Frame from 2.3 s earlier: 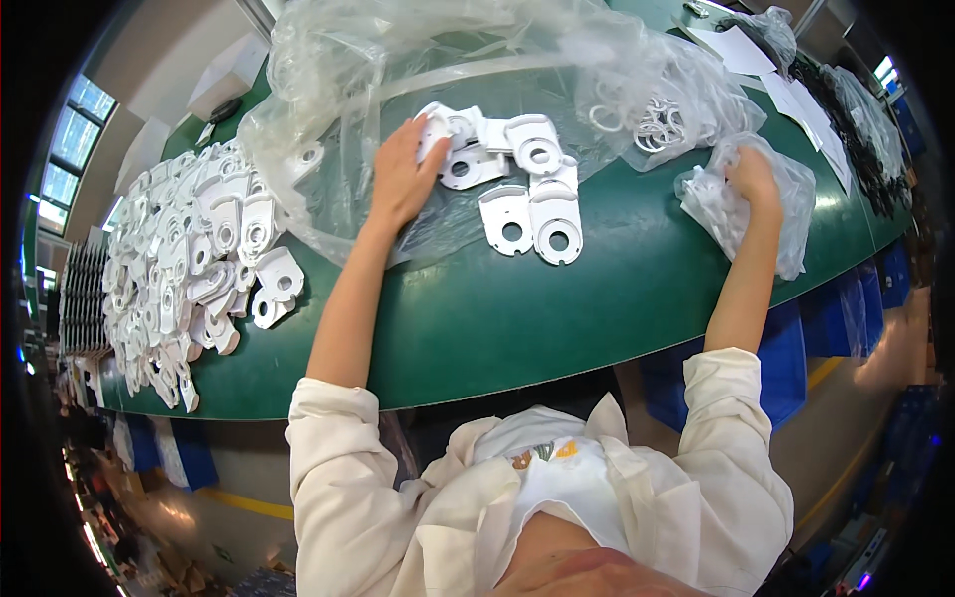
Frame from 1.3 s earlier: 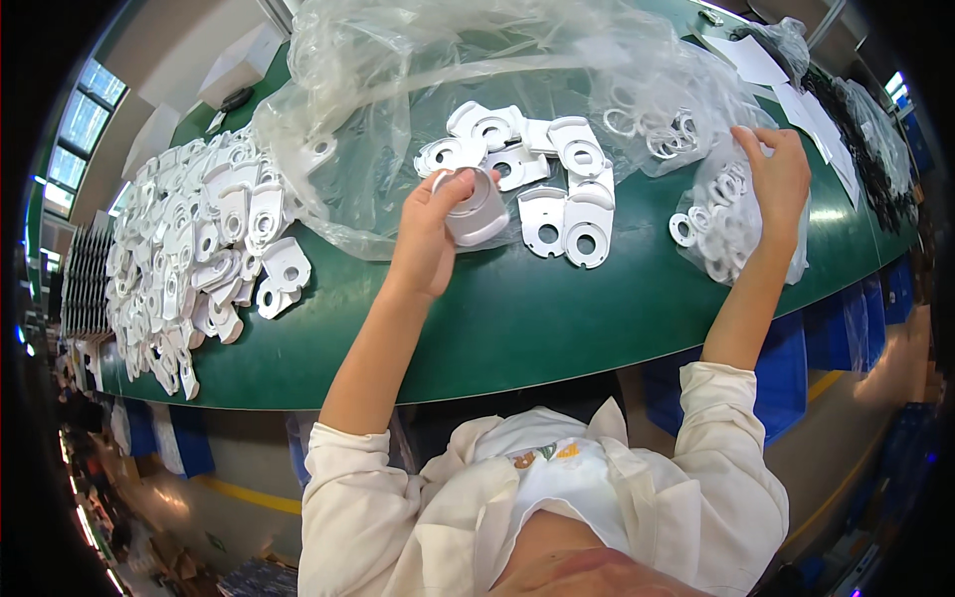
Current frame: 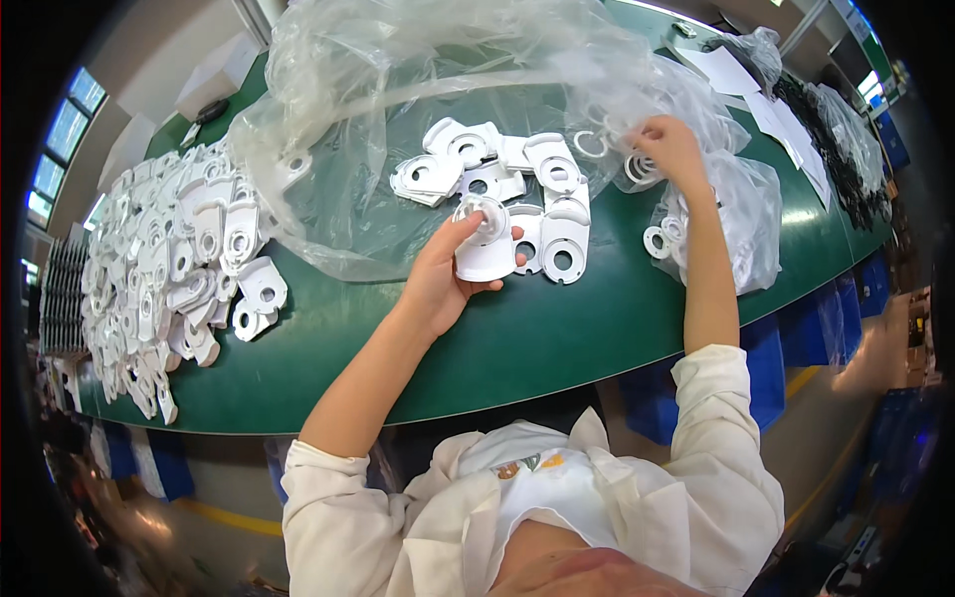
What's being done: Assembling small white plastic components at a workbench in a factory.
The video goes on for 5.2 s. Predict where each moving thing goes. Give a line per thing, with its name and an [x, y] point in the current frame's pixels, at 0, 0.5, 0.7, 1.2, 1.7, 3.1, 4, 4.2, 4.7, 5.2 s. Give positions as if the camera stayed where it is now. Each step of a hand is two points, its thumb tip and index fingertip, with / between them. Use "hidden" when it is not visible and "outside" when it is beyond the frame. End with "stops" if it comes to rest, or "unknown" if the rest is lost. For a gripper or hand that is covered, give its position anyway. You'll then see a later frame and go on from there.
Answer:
white plastic housing: [483, 240] [486, 238] [489, 238] [487, 234] [494, 228] [505, 255] [510, 235] [513, 243] [511, 249] [514, 231]
thin white plastic ring: hidden hidden [660, 137] [525, 185] [493, 206] [512, 238] [500, 232] [501, 239] [497, 242] [509, 214]
left hand: [473, 218]/[497, 213] [472, 222]/[493, 215] [478, 224]/[497, 215] [485, 233]/[492, 214] [500, 245]/[495, 211] [499, 233]/[493, 232] [479, 211]/[490, 216] [482, 222]/[480, 238] [479, 221]/[472, 242] [508, 252]/[501, 236]
right hand: [633, 135]/[640, 126] [676, 107]/[672, 102] [665, 135]/[660, 134] [537, 170]/[520, 164] [514, 204]/[510, 196] [513, 215]/[508, 217] [510, 201]/[500, 207] [509, 216]/[501, 217] [503, 221]/[498, 220] [510, 200]/[520, 208]

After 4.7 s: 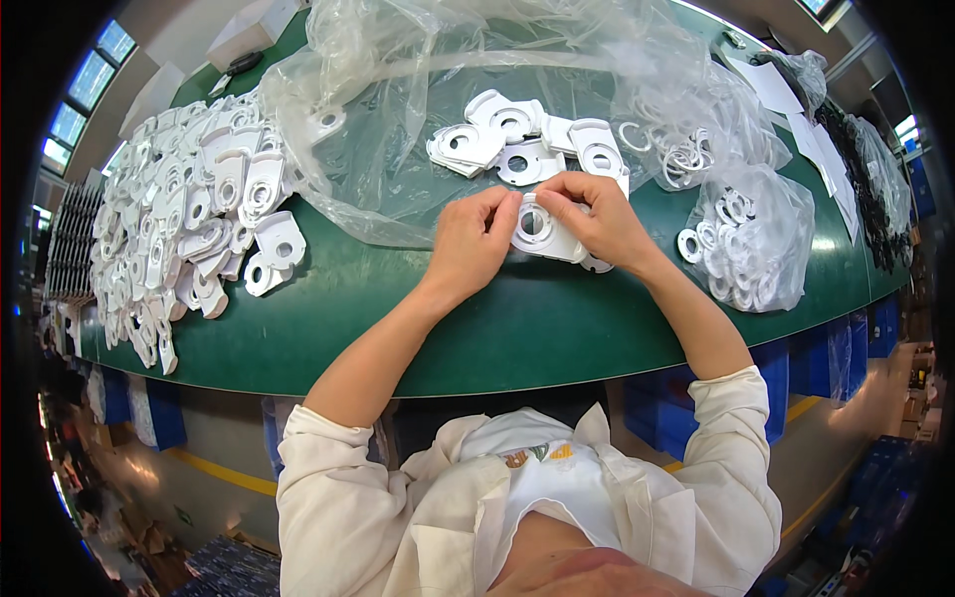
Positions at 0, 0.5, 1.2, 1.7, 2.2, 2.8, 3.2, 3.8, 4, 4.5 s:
white plastic housing: [558, 230] [558, 230] [558, 230] [569, 219] [546, 210] [537, 220] stops
white plastic washer: [689, 245] [689, 245] [689, 245] [689, 245] [646, 180] [526, 202] [526, 199] hidden hidden hidden
thin white plastic ring: [533, 222] [550, 196] hidden hidden hidden hidden hidden hidden hidden hidden
thin white plastic ring: hidden hidden hidden hidden hidden hidden [674, 165] [529, 196] stops
left hand: [518, 199]/[507, 218] [544, 234]/[537, 217] [326, 122]/[328, 107] [546, 272]/[563, 241] [487, 168]/[544, 181] [525, 203]/[537, 196] [522, 197]/[536, 192] [526, 234]/[537, 195] [527, 234]/[537, 197] [532, 220]/[537, 194]
right hand: [543, 201]/[537, 201] [552, 181]/[561, 191] [670, 188]/[669, 177] [692, 236]/[690, 217] [656, 183]/[656, 175] [572, 211]/[573, 203] [681, 158]/[690, 152] [569, 215]/[556, 207] [571, 221]/[554, 214] [565, 231]/[546, 216]

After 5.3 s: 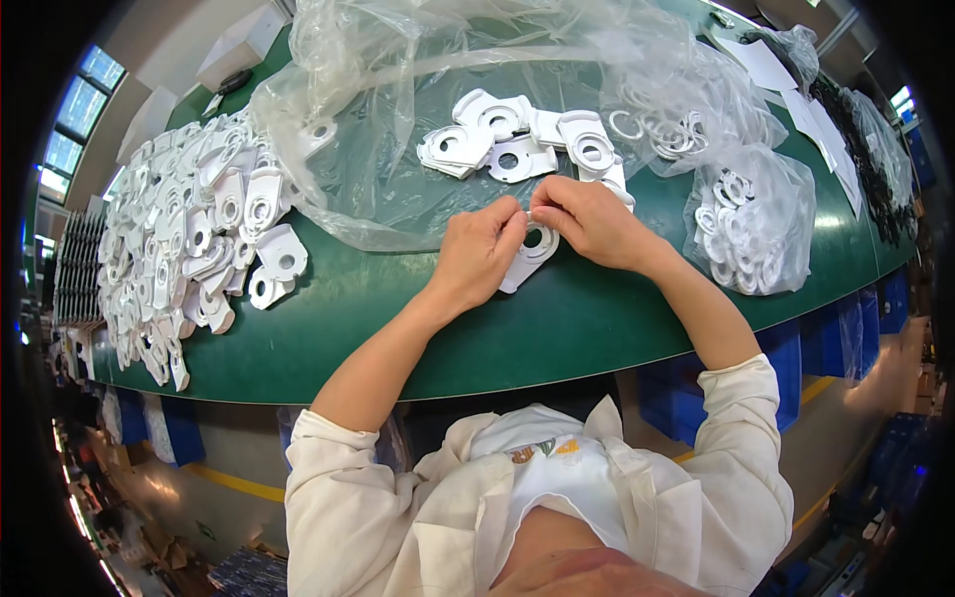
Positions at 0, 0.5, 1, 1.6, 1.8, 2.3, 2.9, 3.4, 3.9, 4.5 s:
white plastic housing: [527, 254] [543, 205] [543, 228] [543, 220] [554, 253] hidden hidden hidden hidden hidden
white plastic housing: [455, 145] [455, 145] [455, 145] [455, 145] [455, 145] [455, 145] [460, 155] [526, 221] [497, 218] [525, 212]
thin white plastic ring: [536, 237] [531, 196] [526, 225] [526, 220] [537, 247] hidden hidden hidden hidden hidden
left hand: [520, 215]/[513, 226] [521, 198]/[532, 196] [512, 200]/[508, 220] [509, 196]/[515, 219] [523, 214]/[521, 234] [250, 157]/[264, 134] [446, 182]/[450, 164] [516, 192]/[518, 192] [502, 185]/[504, 189] [517, 224]/[534, 186]
right hand: [537, 214]/[540, 207] [553, 172]/[543, 177] [542, 203]/[539, 200] [529, 227]/[537, 199] [533, 231]/[558, 228] [715, 172]/[727, 171] [735, 172]/[732, 155] [552, 187]/[552, 174] [603, 139]/[605, 122] [571, 175]/[569, 164]

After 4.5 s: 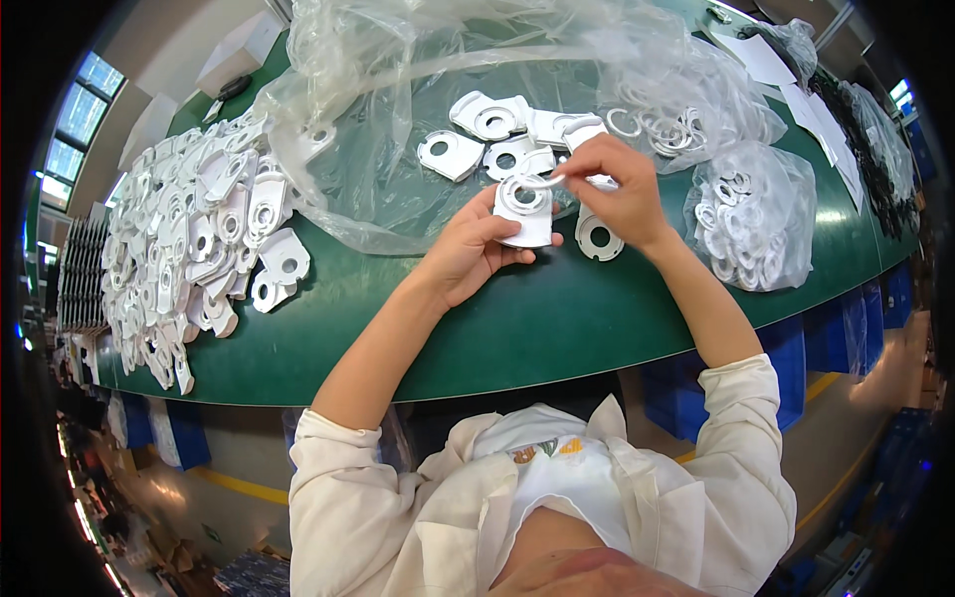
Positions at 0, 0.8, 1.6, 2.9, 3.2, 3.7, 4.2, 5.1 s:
white plastic housing: [524, 212] [526, 218] [514, 209] [529, 245] [538, 195] [545, 221] [538, 197] hidden
thin white plastic ring: [537, 179] [530, 200] [517, 189] [538, 229] [527, 182] [532, 219] [528, 182] hidden
left hand: [517, 224]/[534, 186] [524, 211]/[541, 193] [516, 206]/[525, 180] [517, 207]/[513, 220] [521, 197]/[525, 187] [514, 202]/[509, 216] [537, 215]/[530, 197] [241, 146]/[248, 120]
right hand: [570, 174]/[568, 164] [575, 204]/[556, 196] [571, 200]/[542, 188] [543, 199]/[541, 197] [555, 172]/[541, 170] [545, 198]/[539, 194] [553, 169]/[547, 173] [719, 178]/[726, 169]

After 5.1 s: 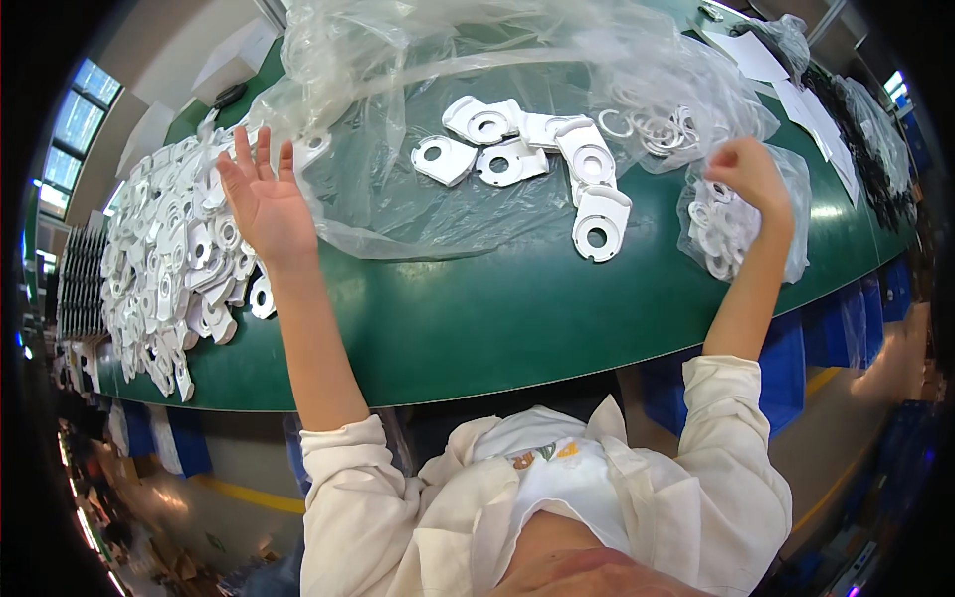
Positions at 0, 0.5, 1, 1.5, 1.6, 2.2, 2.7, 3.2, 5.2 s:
white plastic housing: [443, 160] [443, 161] [515, 199] [513, 212] [515, 218] [489, 212] [486, 211] [512, 226] [501, 203]
white plastic washer: hidden hidden [539, 175] [607, 281] [607, 281] [558, 273] [536, 208] [514, 208] [495, 187]
left hand: [233, 160]/[239, 134] [459, 187]/[441, 166] [477, 207]/[503, 194] [507, 211]/[514, 198] [517, 226]/[518, 213] [475, 183]/[497, 181] [465, 179]/[497, 184] [511, 202]/[526, 206] [515, 224]/[503, 181]
right hand: [706, 174]/[713, 165] [709, 173]/[715, 165] [549, 163]/[530, 158] [534, 191]/[527, 172] [538, 195]/[531, 175] [569, 267]/[562, 249] [551, 245]/[543, 202] [671, 98]/[673, 94] [550, 174]/[547, 177]

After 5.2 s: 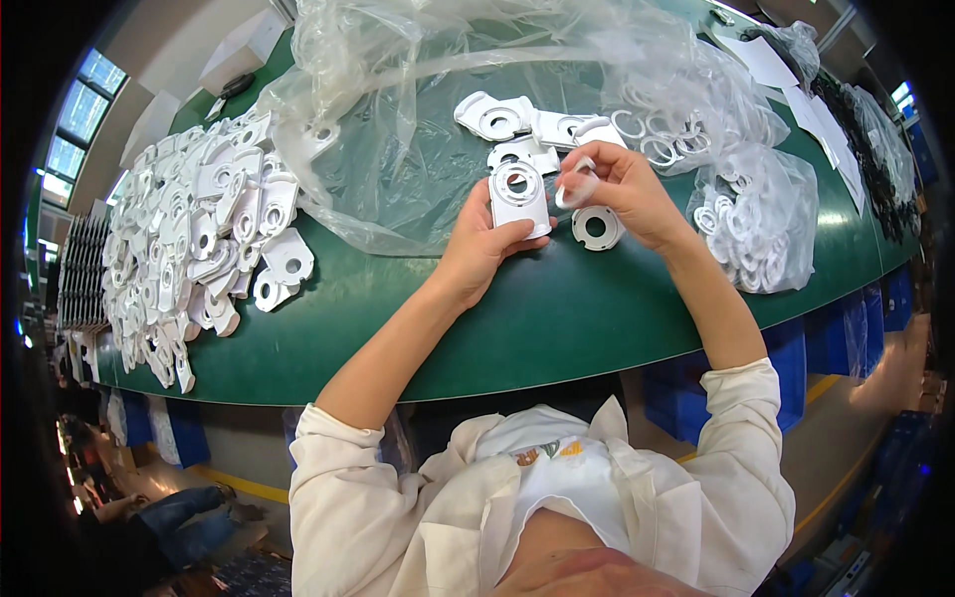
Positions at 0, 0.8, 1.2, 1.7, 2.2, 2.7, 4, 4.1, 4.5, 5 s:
white plastic housing: [518, 200] [532, 210] [525, 212] [530, 212] [540, 232] [542, 257] [548, 239] [541, 221] [551, 222] [551, 208]
thin white plastic ring: [576, 184] [536, 194] [530, 193] [532, 195] [550, 217] [551, 239] [530, 231] [526, 204] [548, 206] [544, 190]
left hand: [531, 222]/[519, 178] [539, 223]/[538, 188] [530, 210]/[532, 186] [531, 205]/[541, 187] [551, 237]/[550, 201] [533, 221]/[524, 230] [518, 203]/[514, 215] [522, 200]/[519, 201] [549, 240]/[536, 204] [546, 226]/[536, 186]
right hand: [569, 173]/[565, 176] [549, 201]/[561, 213] [563, 177]/[574, 159] [550, 198]/[553, 182] [554, 194]/[546, 190] [550, 213]/[548, 207] [545, 208]/[535, 203] [547, 198]/[538, 194] [544, 196]/[566, 202] [556, 193]/[554, 185]

